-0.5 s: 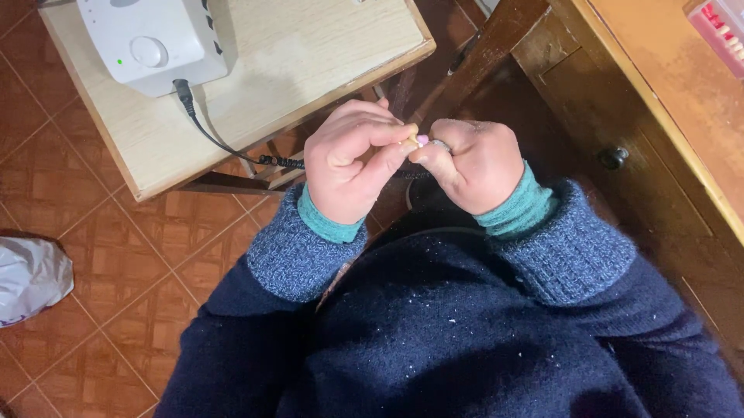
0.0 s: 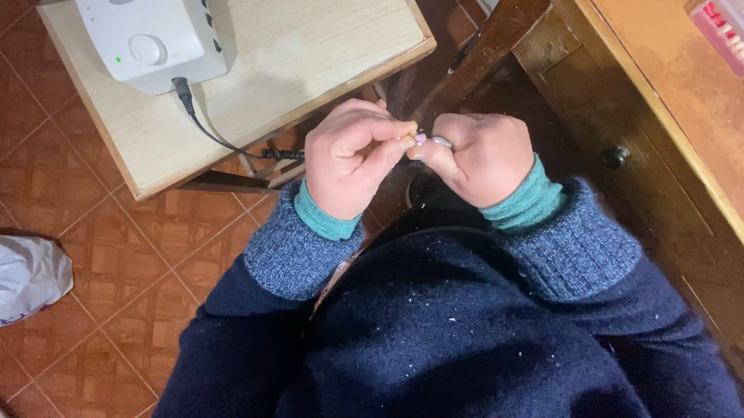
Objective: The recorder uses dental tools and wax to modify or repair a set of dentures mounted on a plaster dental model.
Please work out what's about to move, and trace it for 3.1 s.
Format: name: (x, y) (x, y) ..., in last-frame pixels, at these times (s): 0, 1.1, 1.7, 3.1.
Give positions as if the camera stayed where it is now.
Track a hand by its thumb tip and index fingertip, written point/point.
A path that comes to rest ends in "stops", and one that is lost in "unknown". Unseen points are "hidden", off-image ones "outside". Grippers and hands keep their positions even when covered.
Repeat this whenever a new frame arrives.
left hand: (407, 139)/(406, 126) (414, 145)/(417, 133) stops
right hand: (408, 152)/(443, 152) (412, 165)/(454, 157) (410, 165)/(459, 158) (415, 161)/(447, 158)

